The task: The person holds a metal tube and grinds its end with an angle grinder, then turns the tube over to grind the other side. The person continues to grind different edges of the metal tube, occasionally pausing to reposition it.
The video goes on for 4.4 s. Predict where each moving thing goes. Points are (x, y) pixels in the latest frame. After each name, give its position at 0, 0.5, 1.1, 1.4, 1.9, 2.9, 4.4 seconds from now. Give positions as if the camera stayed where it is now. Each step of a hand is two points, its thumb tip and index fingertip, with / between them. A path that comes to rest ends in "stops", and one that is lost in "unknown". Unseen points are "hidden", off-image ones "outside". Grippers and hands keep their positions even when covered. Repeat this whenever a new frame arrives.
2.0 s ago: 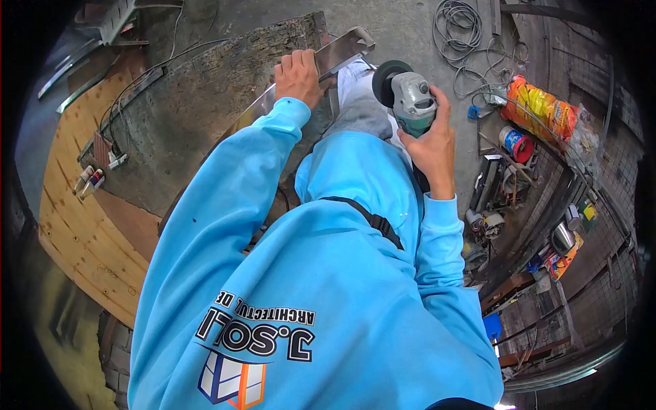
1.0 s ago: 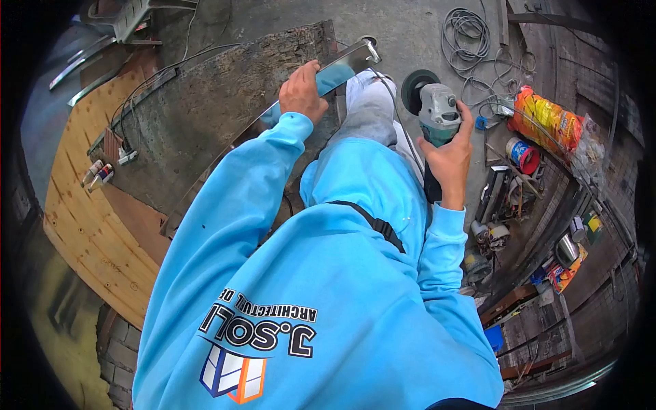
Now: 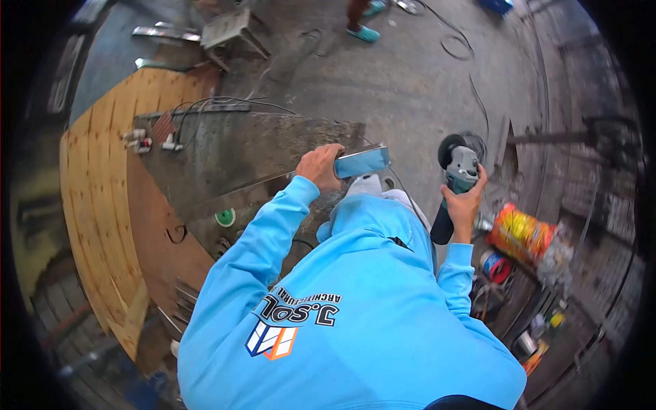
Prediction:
square steel tube: (287, 180) (133, 394) outside (366, 405) (372, 381) (367, 251) (338, 218)
angle grinder: (459, 176) (457, 143) (465, 149) (470, 174) (454, 234) (394, 164) (360, 242)
left hand: (337, 174)/(341, 152) (139, 358)/(126, 381) unknown
right hand: (445, 188)/(478, 166) (445, 157)/(472, 124) (460, 170)/(474, 129) (461, 195)/(482, 154) (448, 245)/(468, 215) (407, 180)/(383, 140) (381, 243)/(334, 236)

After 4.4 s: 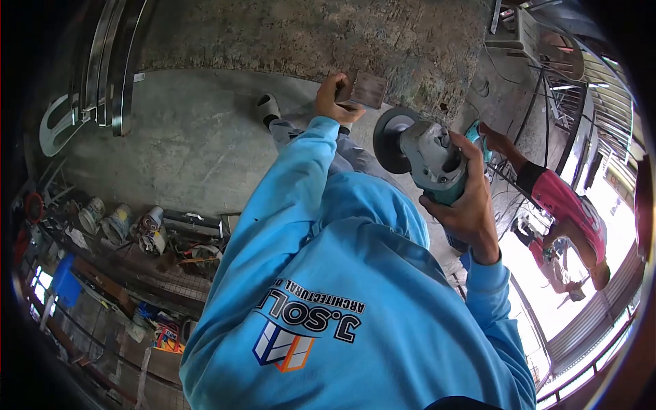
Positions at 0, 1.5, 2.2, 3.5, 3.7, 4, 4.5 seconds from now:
square steel tube: (361, 90) (374, 92) (348, 93) (352, 101) (360, 103) (369, 106) (375, 108)
angle grinder: (437, 167) (431, 154) (458, 184) (430, 191) (418, 197) (413, 195) (413, 193)
left hand: (364, 106)/(344, 74) (366, 108)/(350, 81) (351, 117)/(334, 82) (352, 116)/(341, 84) (356, 116)/(347, 84) (359, 115)/(356, 87) (361, 115)/(361, 88)
right hand: (428, 195)/(454, 132) (426, 189)/(441, 119) (428, 204)/(487, 165) (412, 214)/(452, 168) (400, 221)/(444, 173) (394, 222)/(439, 168) (401, 221)/(436, 168)

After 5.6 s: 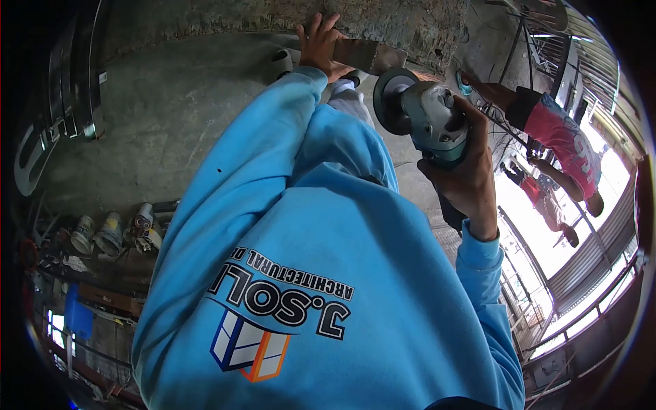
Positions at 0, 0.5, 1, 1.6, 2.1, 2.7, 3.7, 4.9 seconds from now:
angle grinder: (436, 128) (439, 121) (441, 116) (439, 119) (443, 116) (442, 112) (433, 136) (434, 125)
right hand: (428, 159)/(456, 98) (432, 152)/(459, 92) (433, 149)/(460, 87) (434, 154)/(457, 85) (434, 150)/(457, 81) (434, 148)/(458, 80) (422, 171)/(452, 106) (423, 159)/(453, 95)

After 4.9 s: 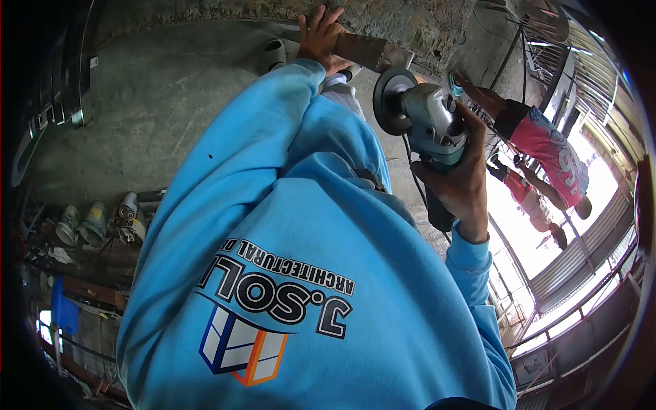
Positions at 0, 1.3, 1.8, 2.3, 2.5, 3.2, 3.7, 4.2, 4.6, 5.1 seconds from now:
square steel tube: (370, 53) (370, 51) (368, 50) (357, 53) (356, 53) (356, 51) (348, 49) (355, 51) (354, 53) (348, 51)
angle grinder: (435, 131) (435, 130) (450, 144) (446, 141) (441, 139) (432, 125) (429, 104) (430, 118) (433, 131) (429, 103)
left hand: (346, 59)/(347, 31) (352, 57)/(346, 31) (344, 59)/(344, 30) (342, 61)/(353, 33) (337, 62)/(353, 31) stops
right hand: (421, 163)/(456, 104) (421, 162)/(456, 103) (433, 175)/(471, 123) (429, 173)/(468, 120) (426, 170)/(463, 115) (422, 156)/(453, 97) (422, 140)/(452, 74) (424, 152)/(452, 87) (427, 163)/(453, 101) (426, 141)/(450, 72)

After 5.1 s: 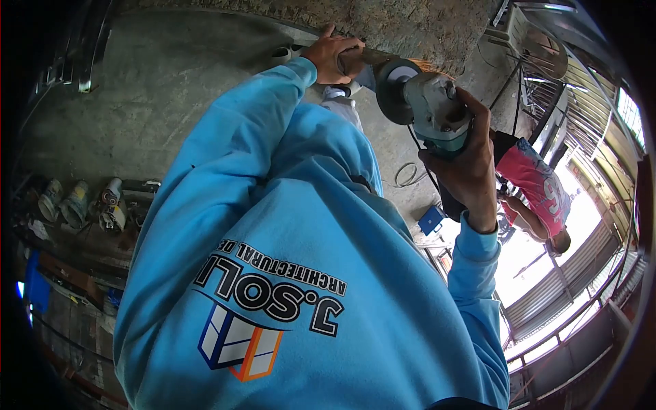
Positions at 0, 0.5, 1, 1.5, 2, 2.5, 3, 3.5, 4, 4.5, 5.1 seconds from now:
angle grinder: (438, 117) (438, 120) (438, 127) (440, 133) (439, 143) (436, 133) (436, 134) (439, 131) (438, 118) (443, 153) (433, 125)
right hand: (431, 151)/(460, 91) (430, 154)/(459, 95) (431, 159)/(457, 98) (435, 163)/(460, 104) (430, 174)/(459, 117) (429, 164)/(457, 107) (427, 166)/(456, 108) (428, 164)/(458, 105) (426, 153)/(459, 95) (429, 180)/(462, 130) (424, 155)/(458, 101)

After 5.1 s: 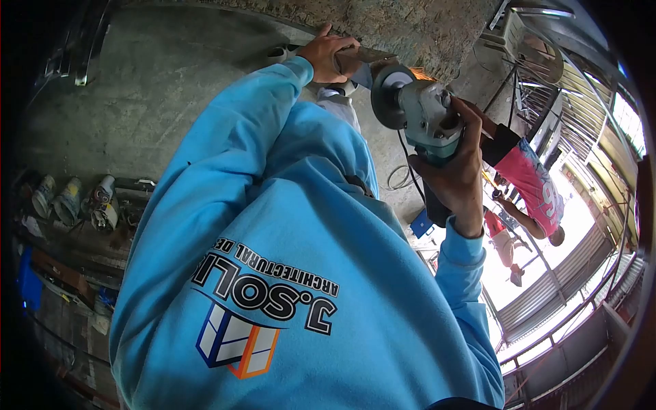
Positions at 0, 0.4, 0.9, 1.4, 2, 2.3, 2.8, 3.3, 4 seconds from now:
square steel tube: (362, 66) (365, 65) (364, 67) (330, 45) (342, 52) (349, 52) (349, 60) stops
angle grinder: (429, 123) (434, 129) (448, 159) (443, 155) (446, 153) (445, 149) (442, 138) (432, 124) (427, 108)
left hand: (344, 75)/(361, 47) (343, 75)/(359, 47) (352, 75)/(362, 45) (321, 68)/(331, 36) (342, 66)/(329, 34) (337, 66)/(348, 30) (337, 70)/(354, 38) stops
right hand: (419, 154)/(455, 99) (422, 160)/(457, 107) (429, 183)/(469, 145) (424, 177)/(466, 140) (426, 177)/(471, 140) (423, 174)/(467, 134) (425, 165)/(467, 119) (422, 153)/(455, 98) (421, 139)/(451, 82)

